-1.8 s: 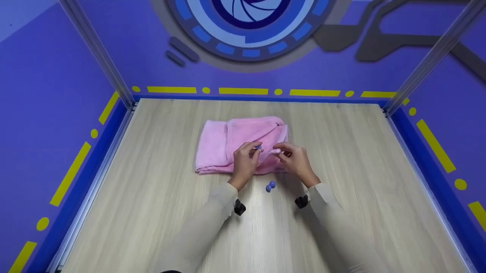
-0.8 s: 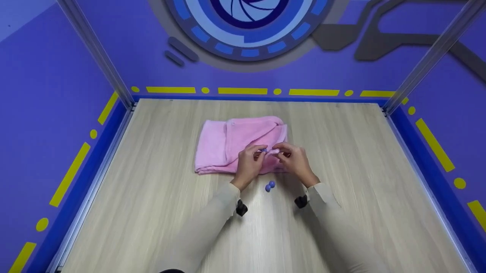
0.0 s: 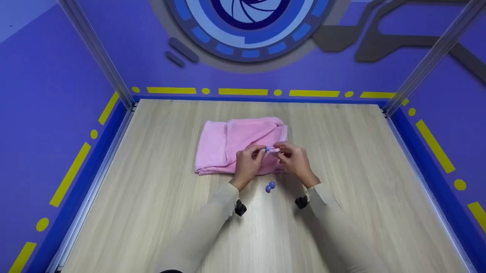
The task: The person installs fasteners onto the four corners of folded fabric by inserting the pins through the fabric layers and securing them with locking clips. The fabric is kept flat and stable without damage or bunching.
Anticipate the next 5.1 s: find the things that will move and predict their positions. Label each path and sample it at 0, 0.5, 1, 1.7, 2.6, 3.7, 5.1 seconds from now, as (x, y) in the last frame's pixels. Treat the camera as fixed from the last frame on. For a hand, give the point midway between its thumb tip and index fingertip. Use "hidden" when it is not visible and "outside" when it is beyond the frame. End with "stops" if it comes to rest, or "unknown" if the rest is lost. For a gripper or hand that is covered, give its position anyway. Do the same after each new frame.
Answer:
left hand: (268, 151) (268, 152) (270, 154) (271, 159) (266, 152) (240, 129) (235, 134)
right hand: (277, 153) (277, 152) (276, 154) (275, 154) (281, 143) (286, 150) (294, 153)

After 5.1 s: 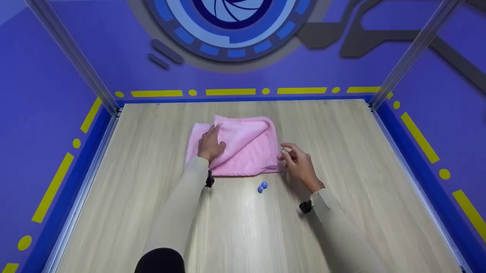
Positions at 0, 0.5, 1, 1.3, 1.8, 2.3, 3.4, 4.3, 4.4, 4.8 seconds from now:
thin fastener pin: hidden hidden hidden hidden (282, 148) (284, 149) (291, 148) (296, 148) stops
left hand: (224, 136) (220, 135) (219, 141) (220, 146) (219, 155) (219, 156) (257, 163) (278, 176) stops
right hand: (284, 152) (289, 147) (287, 149) (286, 150) (285, 151) (287, 153) (293, 151) (299, 152) stops

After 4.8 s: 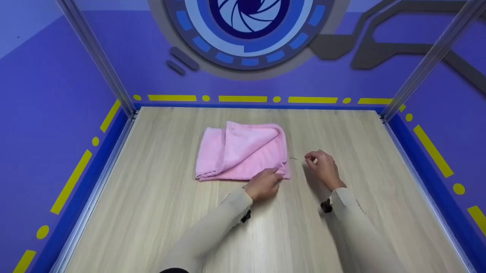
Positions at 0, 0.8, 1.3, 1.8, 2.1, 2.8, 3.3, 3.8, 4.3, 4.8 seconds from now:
thin fastener pin: (306, 157) (306, 159) (304, 160) (299, 160) (293, 159) (280, 161) (277, 162) (277, 161) hidden hidden
left hand: (284, 183) (283, 180) (279, 170) (273, 166) (273, 162) (275, 162) stops
right hand: (308, 162) (308, 164) (307, 164) (303, 164) (296, 164) (285, 166) (283, 162) (282, 162) (279, 165) (277, 166)

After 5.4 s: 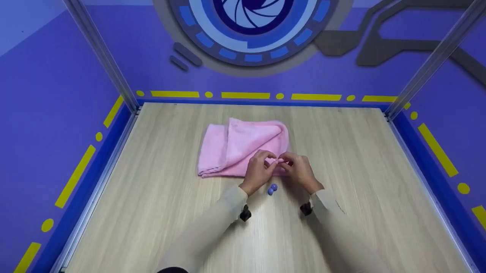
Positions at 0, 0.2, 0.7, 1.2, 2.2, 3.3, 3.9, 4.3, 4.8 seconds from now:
purple round locking clip: (270, 191) (270, 191) (270, 191) (270, 191) (263, 164) (269, 160) stops
left hand: (280, 163) (279, 172) (279, 191) (275, 193) (270, 168) (274, 162) stops

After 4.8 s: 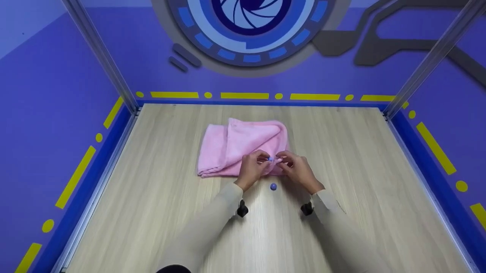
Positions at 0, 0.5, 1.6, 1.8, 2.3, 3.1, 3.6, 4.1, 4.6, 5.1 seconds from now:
left hand: (273, 162) (275, 160) (277, 170) (277, 171) (271, 152) (241, 132) (236, 135) (237, 136) (233, 140) (228, 145)
right hand: (280, 163) (281, 160) (280, 163) (280, 163) (285, 154) (289, 159) (293, 161) (293, 160) (295, 158) (295, 156)

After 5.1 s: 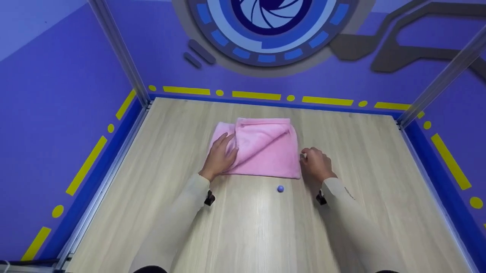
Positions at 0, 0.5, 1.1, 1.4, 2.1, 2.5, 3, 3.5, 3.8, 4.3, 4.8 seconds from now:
thin fastener pin: hidden hidden hidden hidden hidden hidden hidden (305, 158) (298, 157) (291, 156) (289, 157)
left hand: (238, 144) (237, 151) (248, 148) (273, 159) (299, 184) (296, 190) (297, 186) (294, 169) (290, 165) (287, 163) (286, 163)
right hand: (304, 160) (303, 161) (304, 161) (308, 161) (318, 162) (319, 162) (317, 162) (307, 161) (301, 161) (295, 156) (292, 155)

